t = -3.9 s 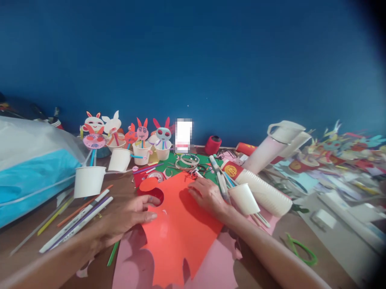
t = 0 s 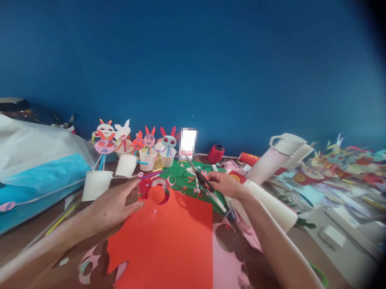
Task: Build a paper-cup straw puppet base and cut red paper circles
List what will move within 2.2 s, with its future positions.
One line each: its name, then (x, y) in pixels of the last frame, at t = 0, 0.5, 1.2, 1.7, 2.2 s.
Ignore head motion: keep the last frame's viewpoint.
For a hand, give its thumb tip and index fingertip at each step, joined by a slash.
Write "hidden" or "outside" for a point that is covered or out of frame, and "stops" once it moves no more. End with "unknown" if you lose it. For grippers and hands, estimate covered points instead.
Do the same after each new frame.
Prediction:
black-handled scissors: (201, 179) (194, 183) (172, 212) (156, 203) (152, 192)
left hand: (143, 201)/(146, 180) (170, 203)/(173, 198) (172, 207)/(174, 208) (158, 199)/(159, 199) (153, 195)/(155, 194)
right hand: (204, 184)/(206, 186) (200, 193)/(203, 193) (187, 202)/(182, 199) (209, 177)/(208, 165) (192, 197)/(183, 188)

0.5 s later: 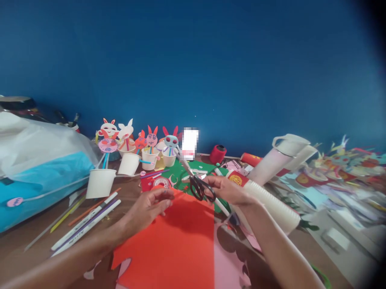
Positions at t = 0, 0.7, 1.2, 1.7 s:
black-handled scissors: (196, 182) (174, 211) (158, 202) (154, 191)
left hand: (172, 202)/(175, 198) (174, 206)/(176, 207) (160, 198)/(161, 198) (155, 194)/(157, 193)
right hand: (202, 192)/(205, 193) (189, 202)/(183, 198) (210, 177)/(210, 165) (193, 197)/(185, 188)

